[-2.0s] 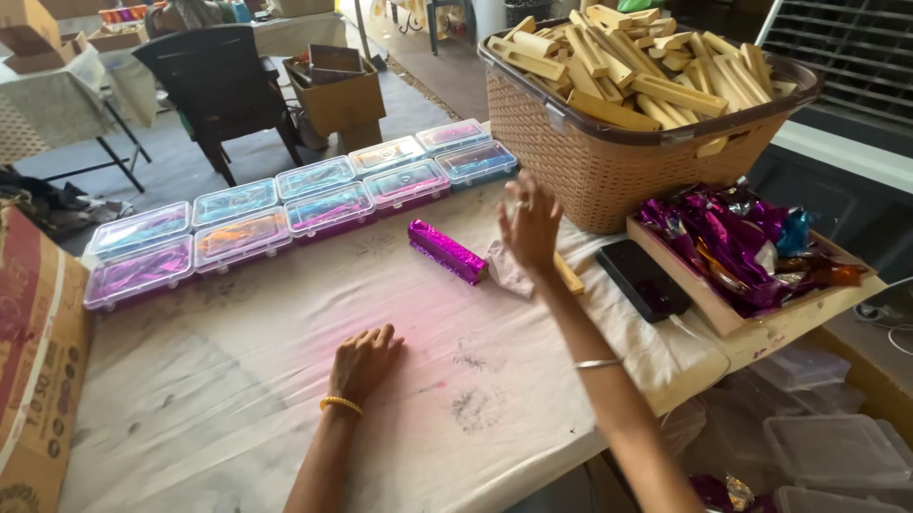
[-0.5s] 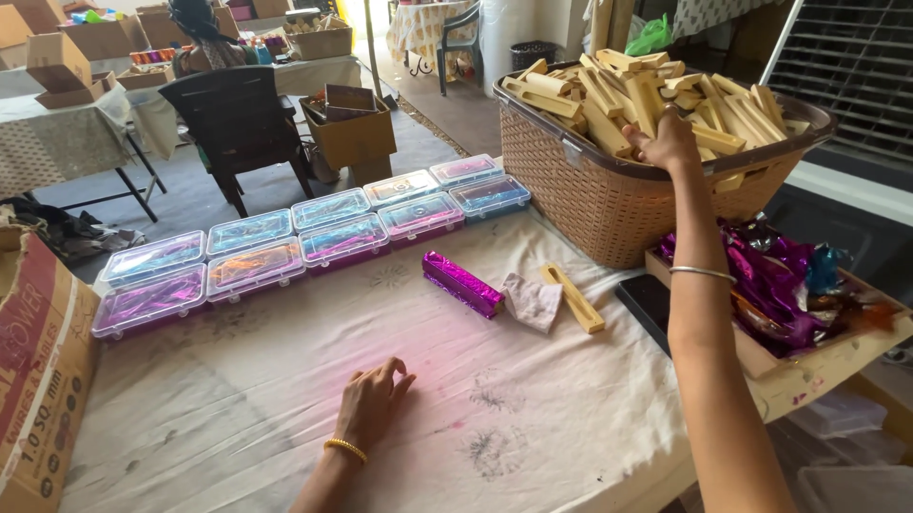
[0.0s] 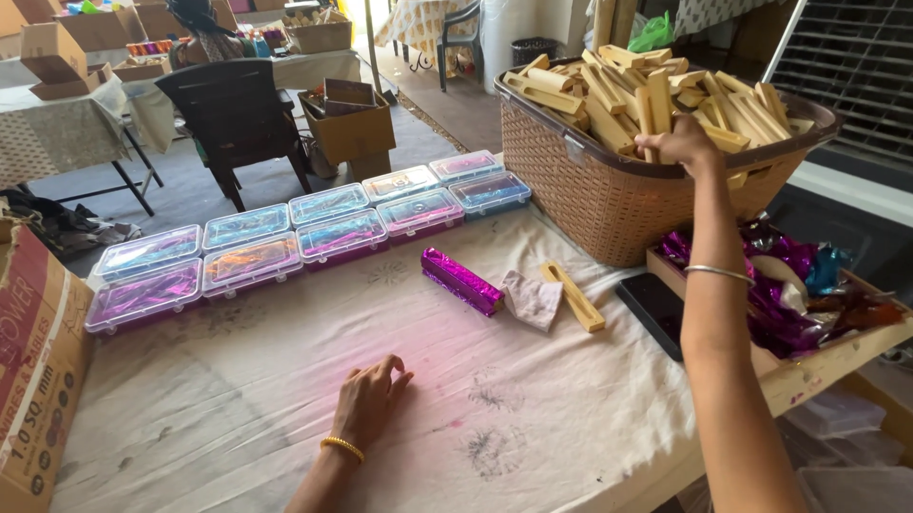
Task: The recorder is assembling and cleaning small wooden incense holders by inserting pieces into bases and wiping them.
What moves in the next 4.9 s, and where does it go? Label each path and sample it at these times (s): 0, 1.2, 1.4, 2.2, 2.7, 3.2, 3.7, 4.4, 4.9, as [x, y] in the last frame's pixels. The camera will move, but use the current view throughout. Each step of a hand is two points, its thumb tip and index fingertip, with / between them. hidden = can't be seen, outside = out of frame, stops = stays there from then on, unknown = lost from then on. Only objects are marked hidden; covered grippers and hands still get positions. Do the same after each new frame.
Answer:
slotted wooden incense holder: [660, 108] [461, 332] [443, 348] [425, 462] outside outside outside outside [437, 508]
slotted wooden incense holder: hidden hidden hidden hidden hidden [625, 143] [705, 159] [271, 448] [271, 448]
slotted wooden incense holder: [645, 121] [435, 308] [440, 307] [665, 156] hidden hidden hidden hidden hidden
magenta foil-wrapped block: [461, 282] [461, 282] [461, 282] [461, 282] [461, 282] [461, 282] [461, 282] [456, 385] [510, 341]
left hand: [408, 373]/[398, 370] [400, 353]/[355, 319] [414, 358]/[373, 311] [383, 470]/[379, 460] outside/[377, 509] unknown
right hand: [638, 141]/[643, 126] [433, 326]/[428, 302] [433, 332]/[426, 318] [668, 150]/[689, 139] [616, 204]/[608, 190] [644, 165]/[653, 171] [683, 137]/[664, 142] [439, 390]/[455, 350] [505, 347]/[512, 319]

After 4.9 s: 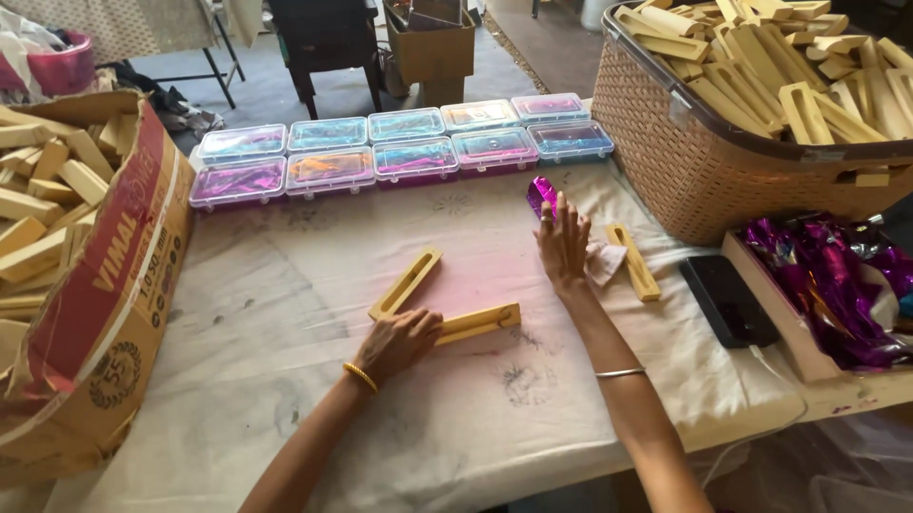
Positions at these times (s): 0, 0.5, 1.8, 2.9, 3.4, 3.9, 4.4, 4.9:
slotted wooden incense holder: [468, 325] [394, 245] [418, 262] [426, 251] stops
small pale pink cloth: [602, 264] [573, 233] [460, 237] [444, 239] [462, 243] [450, 255] stops
magenta foil-wrapped block: [548, 208] [526, 209] stops
left hand: [440, 333]/[434, 325] [379, 253]/[371, 256] [406, 257]/[405, 259] [427, 274]/[412, 247] [418, 273]/[408, 248] [413, 277]/[404, 251] stops
right hand: [539, 231]/[550, 204] [567, 205]/[587, 199] [469, 209]/[478, 191] [442, 247]/[435, 245] [458, 249]/[453, 245] [454, 260]/[443, 247] [451, 256]/[450, 248] [445, 257]/[447, 249]

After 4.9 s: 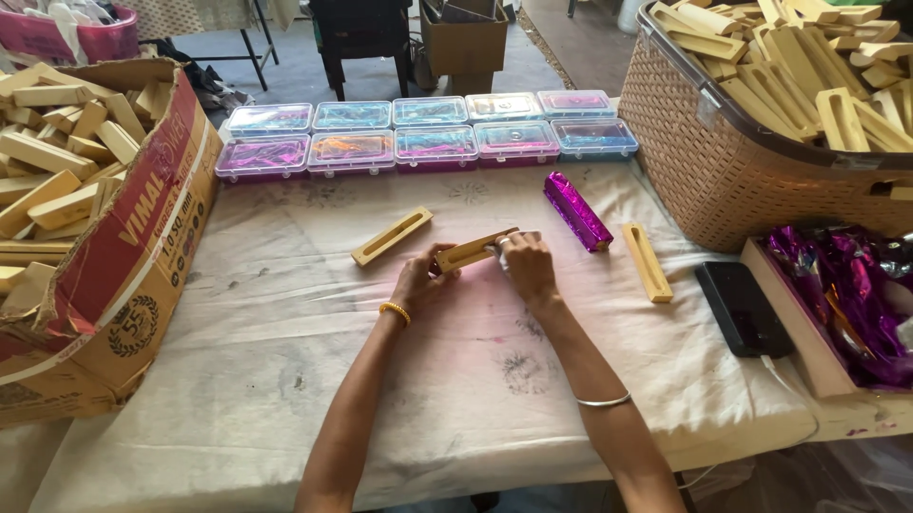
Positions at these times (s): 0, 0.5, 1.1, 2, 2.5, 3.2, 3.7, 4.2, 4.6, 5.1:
slotted wooden incense holder: [476, 251] [479, 250] [482, 251] [478, 255] [475, 266] [477, 268] [495, 271] [490, 267] [488, 268] [484, 273]
small pale pink cloth: [508, 251] [511, 245] [538, 242] [513, 242] [493, 254] [486, 260] [507, 257] [507, 249] [507, 253] [486, 265]
left hand: [457, 273]/[453, 246] [459, 272]/[455, 247] [461, 273]/[457, 247] [462, 276]/[452, 250] [466, 286]/[454, 251] [467, 284]/[460, 249] [473, 280]/[461, 245] stops
right hand: [493, 253]/[496, 244] [499, 255]/[504, 247] [533, 230]/[533, 221] [508, 247]/[504, 243] [487, 261]/[485, 248] [479, 268]/[479, 254] [467, 273]/[469, 260] [490, 268]/[495, 253] [501, 264]/[509, 251] [482, 275]/[488, 261]

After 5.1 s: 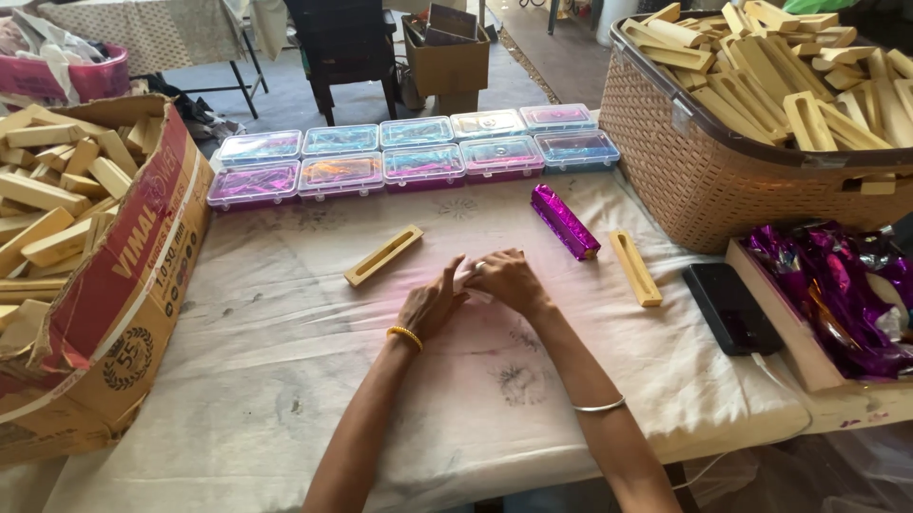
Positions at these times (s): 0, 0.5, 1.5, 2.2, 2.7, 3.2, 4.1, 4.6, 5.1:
slotted wooden incense holder: [471, 279] [465, 280] hidden [471, 264] [479, 259] [495, 267] [498, 259] [481, 255] [469, 267]
small pale pink cloth: [472, 271] [478, 267] [470, 269] [496, 253] [515, 250] [525, 241] [531, 234] [509, 217] [481, 255]
left hand: [465, 292]/[455, 252] [466, 293]/[451, 252] [465, 292]/[457, 257] [462, 280]/[449, 266] [466, 279]/[452, 266] [491, 291]/[481, 264] [489, 278]/[482, 252] [470, 265]/[476, 261] [434, 252]/[460, 261]
right hand: [469, 281]/[474, 267] [473, 276]/[477, 257] [464, 284]/[465, 270] [494, 244]/[505, 235] [518, 233]/[515, 230] [529, 220]/[520, 234] [543, 213]/[528, 226] [513, 221]/[504, 222] [473, 259]/[470, 247]

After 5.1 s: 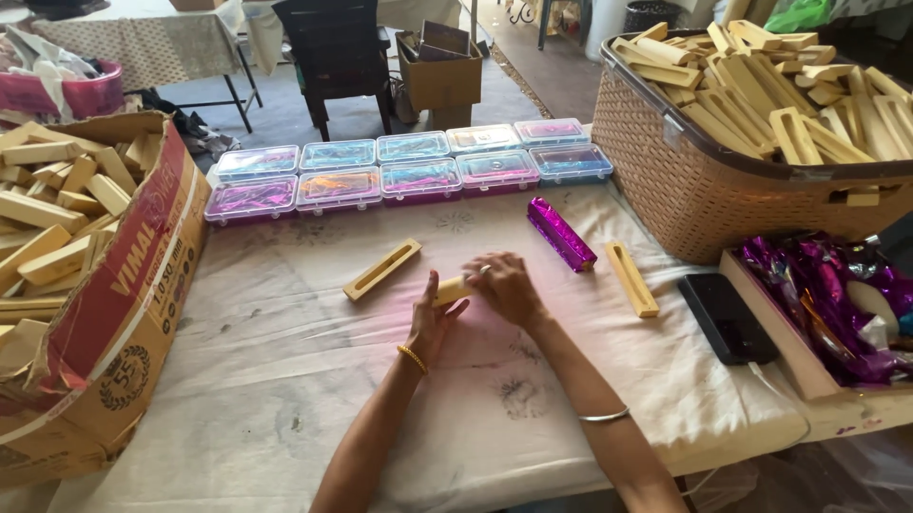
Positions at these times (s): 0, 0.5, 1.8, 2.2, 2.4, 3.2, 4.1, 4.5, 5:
slotted wooden incense holder: [465, 286] [469, 278] [471, 281] [472, 283] [470, 282] [472, 282] [459, 288] [463, 292] [532, 285]
small pale pink cloth: [476, 275] [466, 277] [484, 266] [455, 285] [489, 269] [446, 286] [462, 288] [479, 293] [499, 276]
left hand: [429, 272]/[456, 280] [421, 275]/[452, 278] [428, 275]/[450, 281] [420, 274]/[457, 282] [426, 277]/[449, 282] [423, 278]/[452, 283] [421, 275]/[451, 285] [426, 278]/[440, 293] [411, 274]/[418, 280]
right hand: [469, 278]/[466, 267] [457, 284]/[452, 265] [486, 275]/[480, 265] [461, 288]/[448, 269] [488, 278]/[480, 260] [447, 298]/[436, 275] [461, 283]/[456, 275] [471, 279]/[474, 284] [484, 286]/[502, 272]

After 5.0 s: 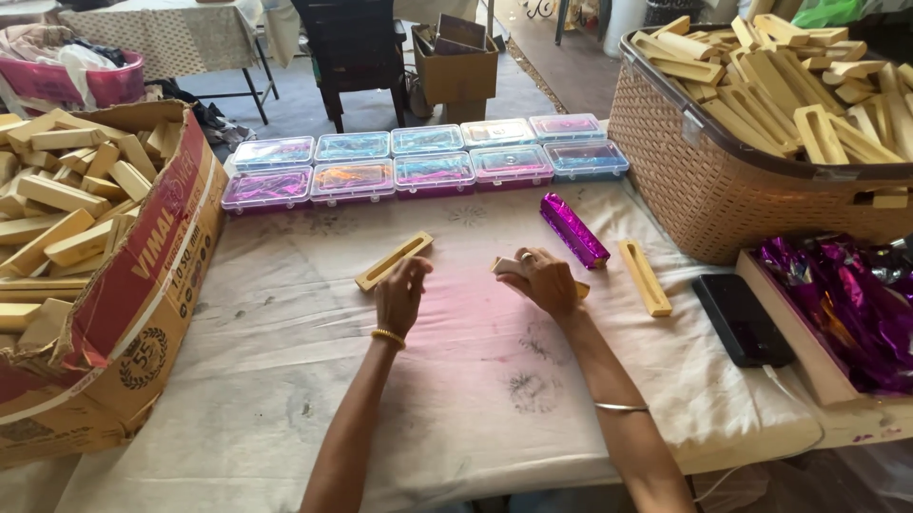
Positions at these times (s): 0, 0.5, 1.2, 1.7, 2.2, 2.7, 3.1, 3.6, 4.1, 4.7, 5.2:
slotted wooden incense holder: [542, 278] [481, 281] [479, 280] [483, 279] [470, 297] [451, 306] [467, 293] [471, 303] [473, 288] [482, 291] [484, 296]
small pale pink cloth: [509, 268] [478, 281] [486, 283] [501, 279] [487, 291] [470, 307] [476, 294] [489, 304] [503, 283] [502, 285] [498, 290]
left hand: [422, 263]/[429, 270] [456, 282]/[451, 271] [467, 282]/[461, 272] [470, 283]/[463, 274] [455, 279]/[453, 294] [445, 280]/[427, 290] [481, 304]/[460, 286] [468, 296]/[461, 288] [456, 295]/[448, 292] [465, 293]/[465, 282] [472, 279]/[474, 305]
right hand: [494, 277]/[512, 264] [470, 294]/[485, 272] [476, 287]/[489, 271] [494, 281]/[499, 273] [491, 281]/[488, 274] [465, 330]/[469, 315] [470, 310]/[474, 294] [491, 316]/[487, 298] [502, 280]/[502, 268] [509, 285]/[504, 265] [498, 280]/[497, 271]

